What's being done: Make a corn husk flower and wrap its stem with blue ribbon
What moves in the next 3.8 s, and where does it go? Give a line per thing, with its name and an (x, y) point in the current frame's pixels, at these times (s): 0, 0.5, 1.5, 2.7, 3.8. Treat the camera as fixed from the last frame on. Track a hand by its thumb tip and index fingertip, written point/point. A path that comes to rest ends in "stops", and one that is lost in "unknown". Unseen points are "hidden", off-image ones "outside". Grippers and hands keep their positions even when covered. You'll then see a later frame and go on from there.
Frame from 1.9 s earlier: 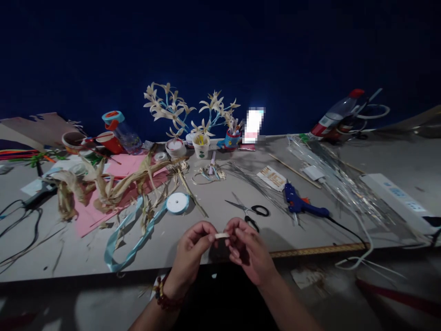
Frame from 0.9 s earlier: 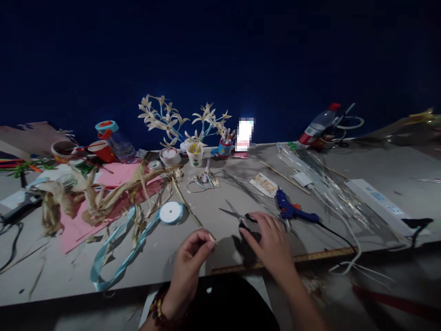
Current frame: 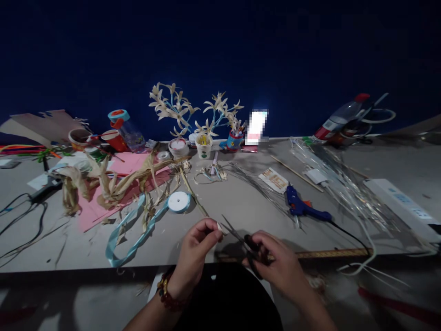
small corn husk petal: (220, 228) (217, 235) (218, 230) (235, 231) (237, 242)
black-handled scissors: (243, 242) (242, 246) (260, 219) (262, 204) (267, 197)
left hand: (221, 230)/(219, 231) (221, 235)/(219, 237) (219, 232)/(217, 235) (235, 227)/(228, 235) (222, 242)/(219, 244)
right hand: (245, 256)/(247, 245) (251, 259)/(247, 247) (264, 229)/(267, 226) (260, 218)/(263, 217) (244, 240)/(243, 245)

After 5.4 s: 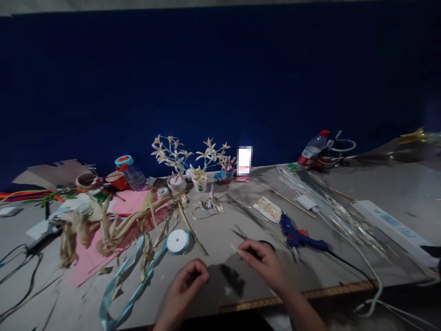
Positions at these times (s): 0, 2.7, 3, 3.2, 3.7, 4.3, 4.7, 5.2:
small corn husk petal: (234, 248) (215, 216) stops
long corn husk strip: (193, 234) (193, 234) (193, 234) (193, 234) (193, 234) (187, 227) stops
left hand: (207, 272)/(204, 280) (178, 245)/(179, 234) (179, 246)/(178, 227) (178, 243)/(177, 225) (180, 248)/(178, 233) (141, 257)/(140, 260) (135, 256)/(136, 261) (158, 240)/(159, 240)

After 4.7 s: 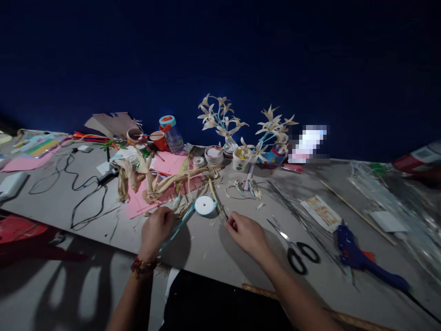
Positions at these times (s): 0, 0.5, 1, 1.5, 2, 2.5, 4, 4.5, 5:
long corn husk strip: (217, 200) (219, 203) (213, 202) (208, 199) (210, 199) (223, 205) (232, 217) (233, 217) (230, 221)
left hand: (171, 212)/(172, 216) (194, 207)/(195, 207) (215, 206)/(212, 210) (212, 211)/(210, 212) (217, 212)/(215, 215) (225, 222)/(223, 215) (230, 227)/(226, 225) (230, 224)/(226, 222) (232, 229)/(225, 229)
right hand: (228, 224)/(230, 227) (229, 227)/(234, 231) (220, 230)/(223, 232) (211, 217)/(214, 218) (219, 220)/(219, 220) (225, 216)/(224, 212) (229, 226)/(232, 224) (231, 225)/(231, 228) (229, 230)/(231, 232)

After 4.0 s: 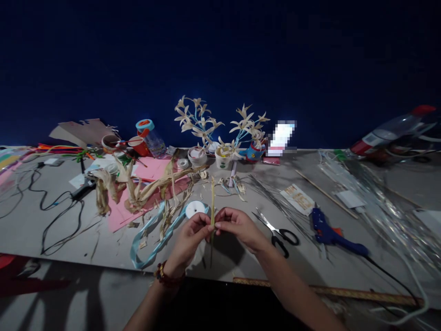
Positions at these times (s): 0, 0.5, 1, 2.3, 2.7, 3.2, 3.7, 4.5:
long corn husk strip: (213, 216) (216, 216) (212, 220) (209, 218) (208, 221) (211, 219) (213, 227) (170, 180)
thin corn husk strand: hidden hidden hidden hidden hidden hidden (226, 230) (257, 218)
left hand: (215, 225)/(211, 224) (215, 223)/(212, 221) (216, 227)/(211, 228) (211, 231)/(208, 233) (214, 231)/(209, 235) (213, 229)/(211, 237) (209, 247)/(205, 257) (174, 182)/(170, 177)
right hand: (213, 225)/(217, 223) (217, 223)/(217, 227) (215, 228)/(217, 230) (211, 231)/(214, 234) (216, 235)/(217, 239) (216, 232)/(220, 237) (232, 214)/(233, 219) (248, 233)/(253, 240)

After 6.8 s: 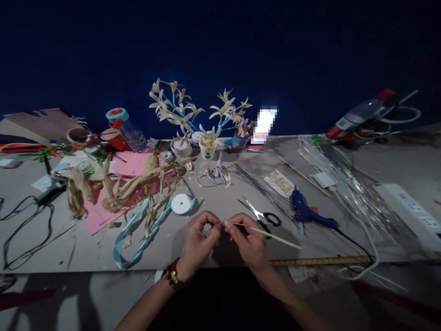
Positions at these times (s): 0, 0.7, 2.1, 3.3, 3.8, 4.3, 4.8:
thin corn husk strand: (260, 232) (265, 215) (245, 215) (223, 220) (217, 218) (217, 225) (220, 224)
left hand: (218, 223)/(218, 227) (159, 199)/(148, 188) (223, 221)/(223, 227) (214, 224)/(223, 222) (212, 222)/(219, 215) (213, 217)/(215, 218) (209, 218)/(211, 218)
right hand: (227, 222)/(227, 229) (238, 212)/(240, 220) (280, 203)/(283, 201) (228, 215)/(229, 221) (223, 223)/(220, 223) (225, 228)/(223, 228) (234, 226)/(233, 225)

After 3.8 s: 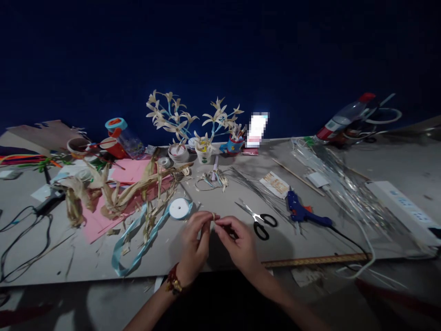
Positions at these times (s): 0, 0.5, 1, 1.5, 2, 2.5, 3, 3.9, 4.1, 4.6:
thin corn husk strand: (214, 221) (214, 227) (216, 227) (219, 231) (221, 235) (220, 234) (221, 233) (227, 231) (232, 229) (231, 227)
left hand: (208, 224)/(216, 217) (210, 220)/(211, 221) (205, 221)/(207, 220) (202, 218)/(199, 213) (210, 227)/(212, 230) (219, 230)/(217, 236) (220, 234)/(219, 240) (222, 235)/(222, 230) (221, 237)/(227, 231) (229, 235)/(232, 241)
right hand: (219, 225)/(217, 225) (222, 230)/(219, 231) (230, 227)/(229, 227) (230, 234)/(233, 228) (233, 226)/(229, 224) (224, 237)/(219, 224) (223, 238)/(219, 233) (248, 211)/(246, 215) (253, 206)/(251, 211) (247, 208)/(245, 212)

